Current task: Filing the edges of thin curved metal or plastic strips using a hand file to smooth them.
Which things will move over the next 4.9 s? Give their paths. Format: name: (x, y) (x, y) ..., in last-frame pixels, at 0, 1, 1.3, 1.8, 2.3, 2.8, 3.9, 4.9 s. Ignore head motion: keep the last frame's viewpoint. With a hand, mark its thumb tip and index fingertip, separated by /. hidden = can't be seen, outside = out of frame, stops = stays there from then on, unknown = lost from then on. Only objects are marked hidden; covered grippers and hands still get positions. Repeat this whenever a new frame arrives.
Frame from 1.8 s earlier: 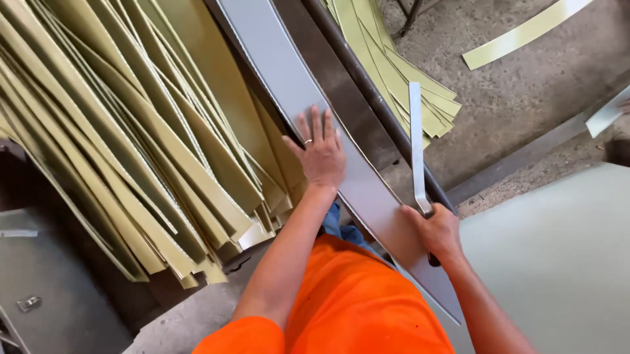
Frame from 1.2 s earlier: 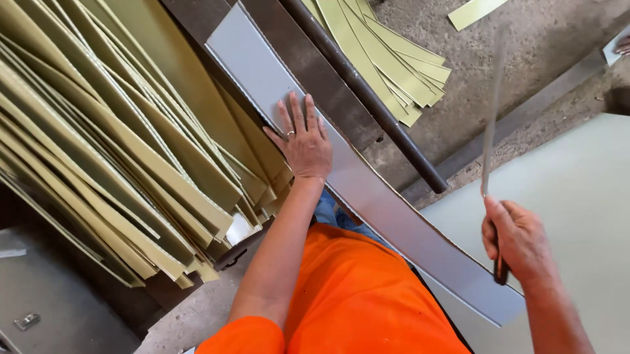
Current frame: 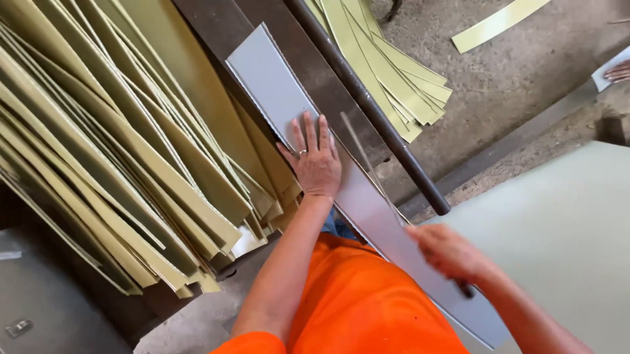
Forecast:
curved grey sheet-metal strip: (359, 202) (370, 193) (370, 202) (387, 212) (386, 211) (384, 201) (383, 204) (382, 209)
flat metal hand file with black handle: (396, 208) (399, 172) (377, 173) (433, 179) (473, 114) (386, 152) (383, 112) (375, 132)
left hand: (333, 138)/(324, 114) (309, 92)/(296, 66) (310, 95)/(296, 70) (307, 83)/(291, 59) (306, 80)/(291, 54) (307, 82)/(291, 54) (307, 81)/(292, 56) (310, 89)/(295, 62)
right hand: (415, 224)/(430, 247) (409, 174)/(427, 193) (390, 190)/(408, 209) (418, 219)/(440, 229) (456, 165)/(462, 197) (411, 175)/(425, 194) (391, 128)/(400, 155) (375, 152)/(384, 172)

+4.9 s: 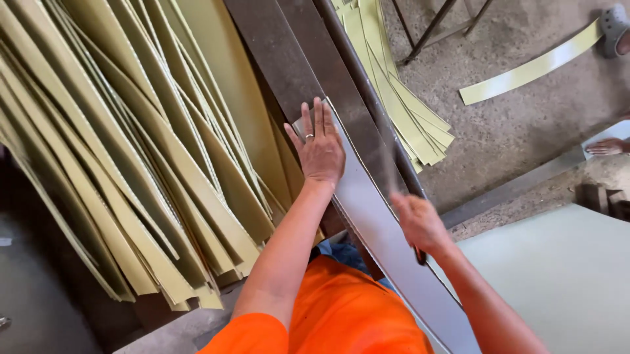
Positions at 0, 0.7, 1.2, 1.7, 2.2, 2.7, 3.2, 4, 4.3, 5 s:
curved grey sheet-metal strip: (394, 258) (368, 227) (338, 175) (294, 121) (281, 128) (284, 118) (285, 116) (286, 107) (289, 120) (283, 112)
flat metal hand file with black handle: (393, 182) (425, 196) (398, 175) (378, 233) (381, 215) (391, 235) (384, 237) (397, 227) (398, 203) (372, 191)
left hand: (332, 132)/(321, 105) (354, 237)/(335, 244) (354, 212)/(358, 198) (323, 186)/(321, 191) (321, 199)/(313, 195) (314, 178)/(301, 182) (312, 176)/(300, 180) (314, 175)/(303, 178) (322, 191)/(312, 192) (325, 192)/(314, 195)
right hand: (392, 201)/(398, 221) (406, 238)/(418, 239) (399, 225)/(409, 219) (390, 277)/(398, 275) (393, 283)/(405, 294) (409, 292)/(417, 300) (400, 288)/(417, 297) (396, 292)/(411, 297) (393, 280)/(406, 285) (378, 262)/(394, 270)

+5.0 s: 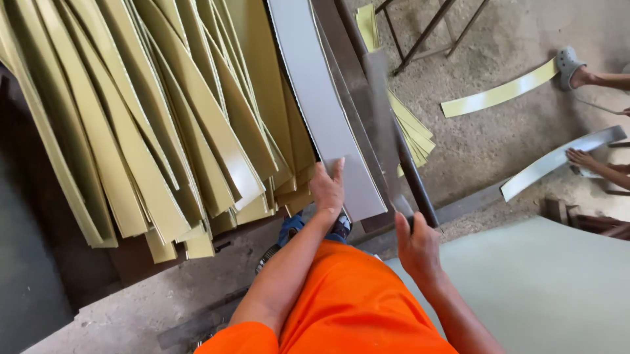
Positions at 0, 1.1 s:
curved grey sheet-metal strip: (314, 88) (332, 121)
flat metal hand file with black handle: (389, 157) (399, 141)
left hand: (344, 161)/(330, 169) (357, 177)/(330, 131)
right hand: (394, 219)/(406, 231) (392, 200)/(404, 212)

